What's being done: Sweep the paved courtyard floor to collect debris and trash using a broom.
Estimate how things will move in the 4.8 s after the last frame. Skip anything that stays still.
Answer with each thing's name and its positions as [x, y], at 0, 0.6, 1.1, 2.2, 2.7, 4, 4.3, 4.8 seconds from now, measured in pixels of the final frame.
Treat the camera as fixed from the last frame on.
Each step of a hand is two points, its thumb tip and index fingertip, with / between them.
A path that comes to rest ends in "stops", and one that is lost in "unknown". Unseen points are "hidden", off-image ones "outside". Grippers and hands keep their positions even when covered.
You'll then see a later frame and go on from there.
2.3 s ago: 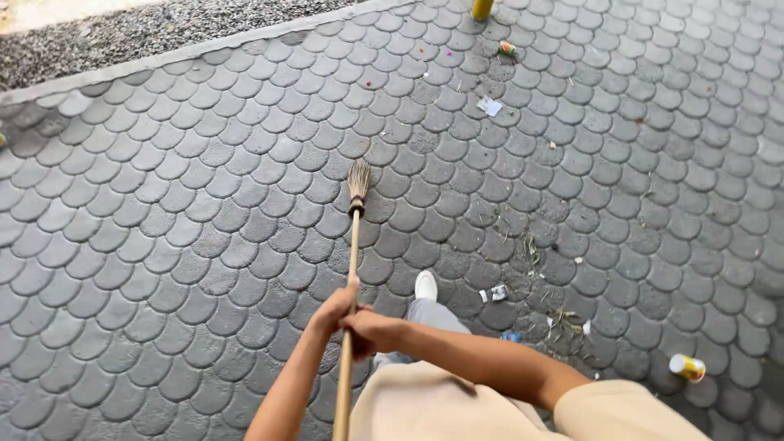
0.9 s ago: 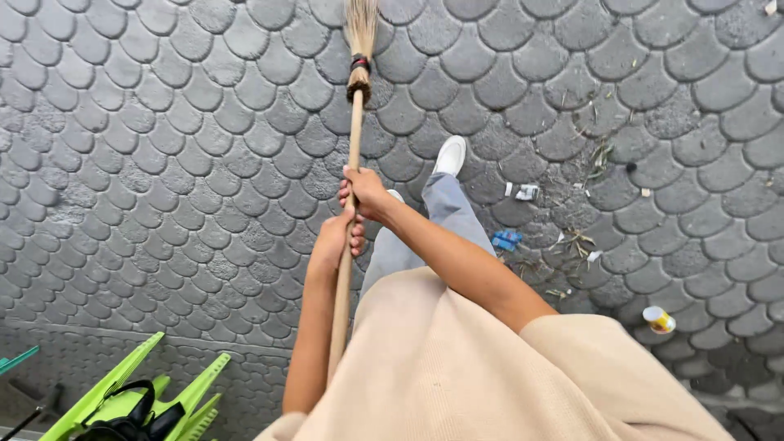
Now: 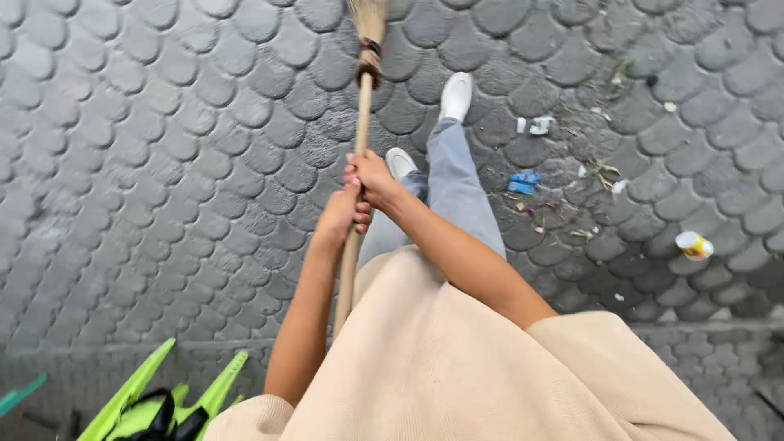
stick broom with wooden handle: [363, 135] [404, 71] outside outside outside outside outside outside
left hand: [354, 181]/[362, 197] [386, 126]/[395, 151] [520, 20]/[521, 52] outside outside outside outside outside
right hand: [349, 157]/[351, 153] [383, 96]/[389, 91] [507, 28]/[506, 30] outside outside outside outside outside

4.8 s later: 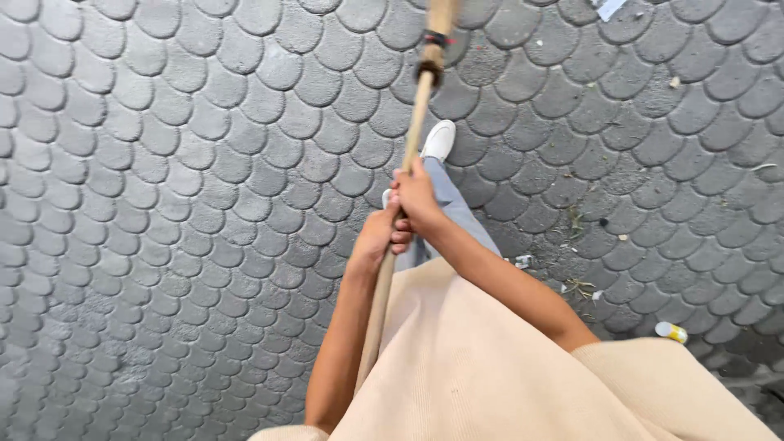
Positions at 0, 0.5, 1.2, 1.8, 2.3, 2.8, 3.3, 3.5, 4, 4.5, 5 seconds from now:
stick broom with wooden handle: [413, 141] [477, 128] [365, 97] outside [472, 16] outside outside outside outside outside outside
left hand: [394, 198]/[403, 217] [463, 169]/[471, 189] [357, 134]/[372, 154] outside/[271, 5] [427, 28]/[429, 56] [341, 2]/[346, 32] outside outside outside outside outside
right hand: [399, 171]/[414, 155] [461, 161]/[466, 148] [357, 134]/[364, 119] outside [450, 40]/[478, 45] [353, 21]/[376, 19] outside outside outside outside outside

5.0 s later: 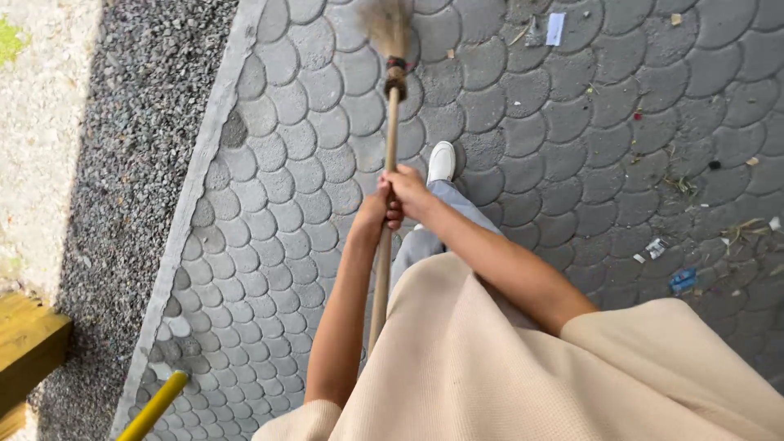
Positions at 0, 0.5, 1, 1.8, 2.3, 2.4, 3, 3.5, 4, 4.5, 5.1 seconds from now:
stick broom with wooden handle: [391, 149] [383, 127] [421, 133] [260, 76] outside outside outside outside outside [396, 12] [419, 7]
left hand: [389, 181]/[401, 198] [377, 179]/[386, 193] [412, 162]/[418, 180] [260, 100]/[272, 116] [235, 28]/[246, 51] [207, 6]/[229, 29] outside outside [265, 27]/[269, 52] [361, 59]/[359, 91] [392, 40]/[383, 74]
right hand: [386, 172]/[386, 172] [376, 155]/[374, 160] [413, 154]/[410, 156] [253, 84]/[251, 88] [236, 15]/[238, 13] [213, 0]/[217, 2] outside outside [264, 16]/[261, 20] [375, 26]/[373, 24] [395, 27]/[390, 29]

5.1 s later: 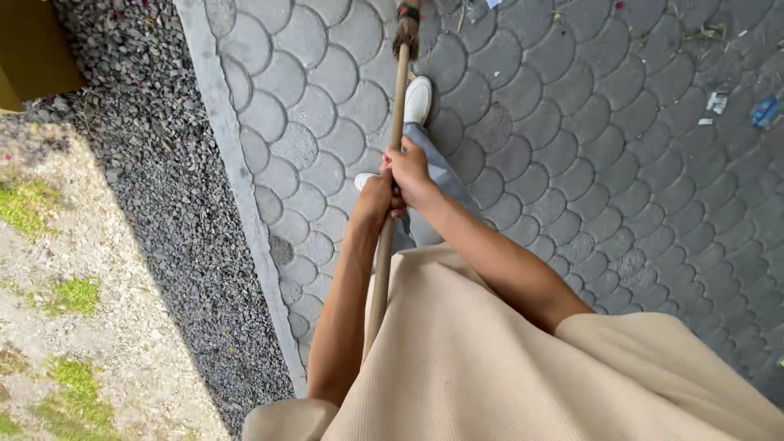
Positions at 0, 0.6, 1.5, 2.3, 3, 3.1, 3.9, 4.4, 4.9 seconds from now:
stick broom with wooden handle: [397, 129] [339, 112] outside [298, 202] [314, 172] [297, 145] [226, 271] [203, 243] [185, 63]
left hand: [396, 173]/[401, 196] [344, 162]/[362, 192] [411, 44]/[401, 66] [251, 186]/[226, 191] [250, 158]/[224, 150] [240, 157]/[219, 148] [207, 227]/[197, 217] [221, 235]/[217, 215] [176, 86]/[175, 81]
right hand: [387, 155]/[384, 158] [341, 153]/[344, 142] [425, 7]/[422, 12] [289, 186]/[285, 181] [300, 140]/[287, 129] [260, 99]/[254, 87] [156, 275]/[153, 271] [136, 251]/[138, 248] [11, 80]/[22, 73]

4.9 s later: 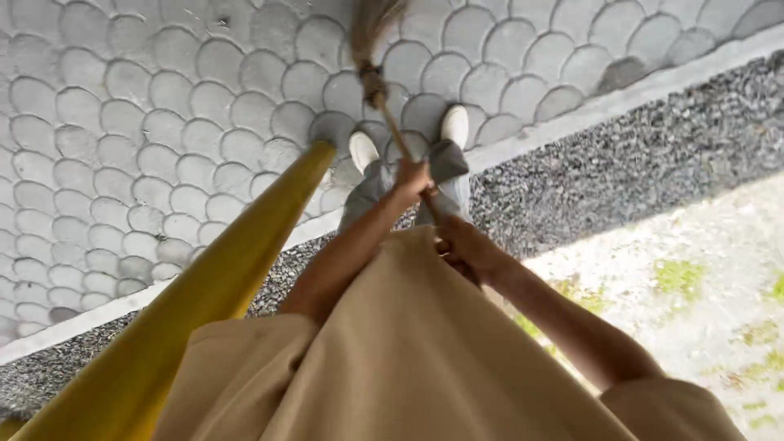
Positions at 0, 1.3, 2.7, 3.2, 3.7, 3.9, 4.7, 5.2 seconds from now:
stick broom with wooden handle: [402, 147] [428, 126] [295, 28] outside outside outside outside outside
left hand: [429, 166]/[425, 168] [445, 103]/[446, 108] [313, 39]/[320, 48] outside outside outside outside outside
right hand: [439, 228]/[434, 225] [443, 219]/[447, 192] [388, 94]/[377, 67] outside outside outside outside outside

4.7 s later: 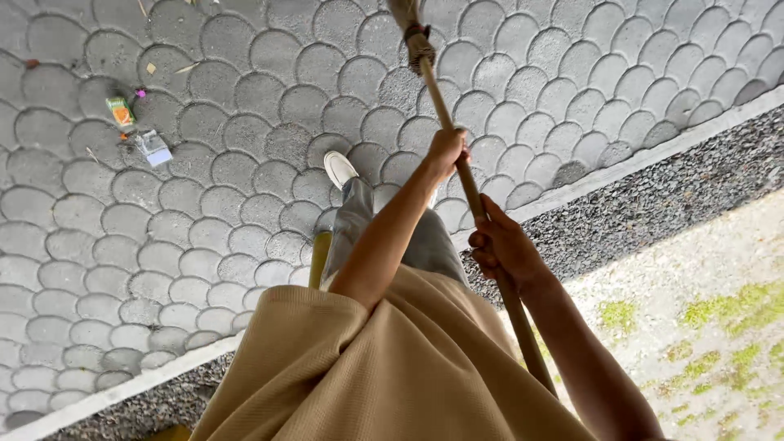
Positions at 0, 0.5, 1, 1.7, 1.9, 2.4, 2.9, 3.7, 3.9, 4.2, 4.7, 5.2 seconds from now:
stick broom with wooden handle: [454, 147] [305, 157] [365, 129] [469, 69] [379, 61] outside outside outside outside outside outside outside
left hand: [466, 131]/[467, 136] [313, 146]/[319, 154] [381, 136]/[385, 141] [474, 58]/[481, 70] [385, 75]/[394, 84] outside outside outside outside outside outside outside
right hand: [482, 218]/[481, 195] [365, 233]/[360, 212] [398, 194]/[397, 173] [493, 145]/[491, 120] [427, 127]/[425, 103] outside outside outside outside outside outside outside

